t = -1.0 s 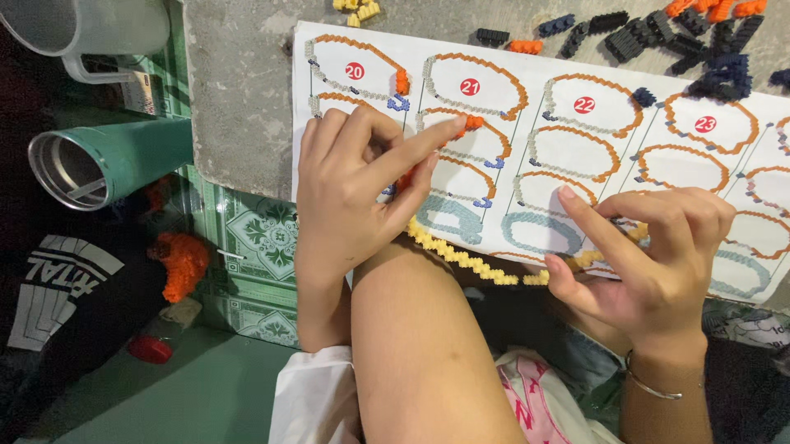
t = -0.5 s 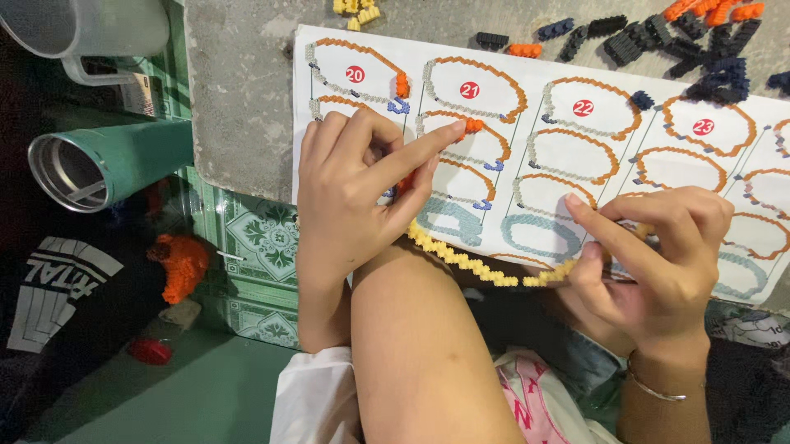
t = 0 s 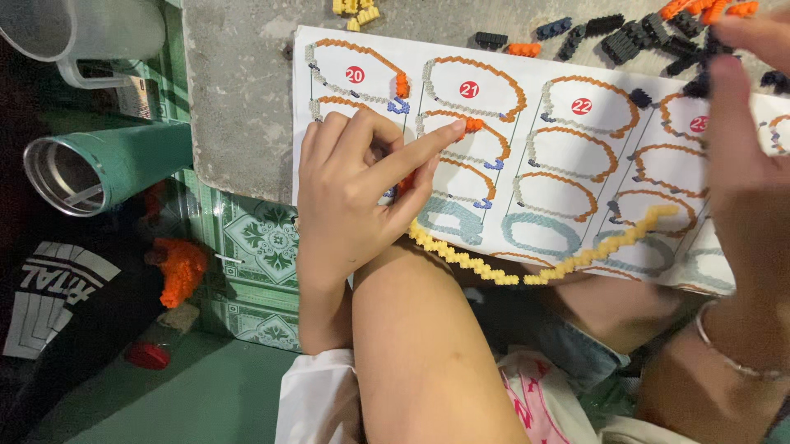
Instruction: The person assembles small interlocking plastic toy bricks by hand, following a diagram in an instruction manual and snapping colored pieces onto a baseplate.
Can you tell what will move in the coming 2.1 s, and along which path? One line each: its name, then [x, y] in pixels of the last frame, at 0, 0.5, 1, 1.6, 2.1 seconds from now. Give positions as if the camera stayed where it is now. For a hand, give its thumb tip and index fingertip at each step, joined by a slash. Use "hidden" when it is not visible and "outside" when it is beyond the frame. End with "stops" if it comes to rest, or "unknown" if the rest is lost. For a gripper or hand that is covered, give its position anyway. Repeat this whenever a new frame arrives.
small orange toy brick: [523, 49] [524, 58] [478, 118] stops
right hand: [715, 48]/[701, 29] [532, 62]/[529, 61] [499, 117]/[489, 115] stops

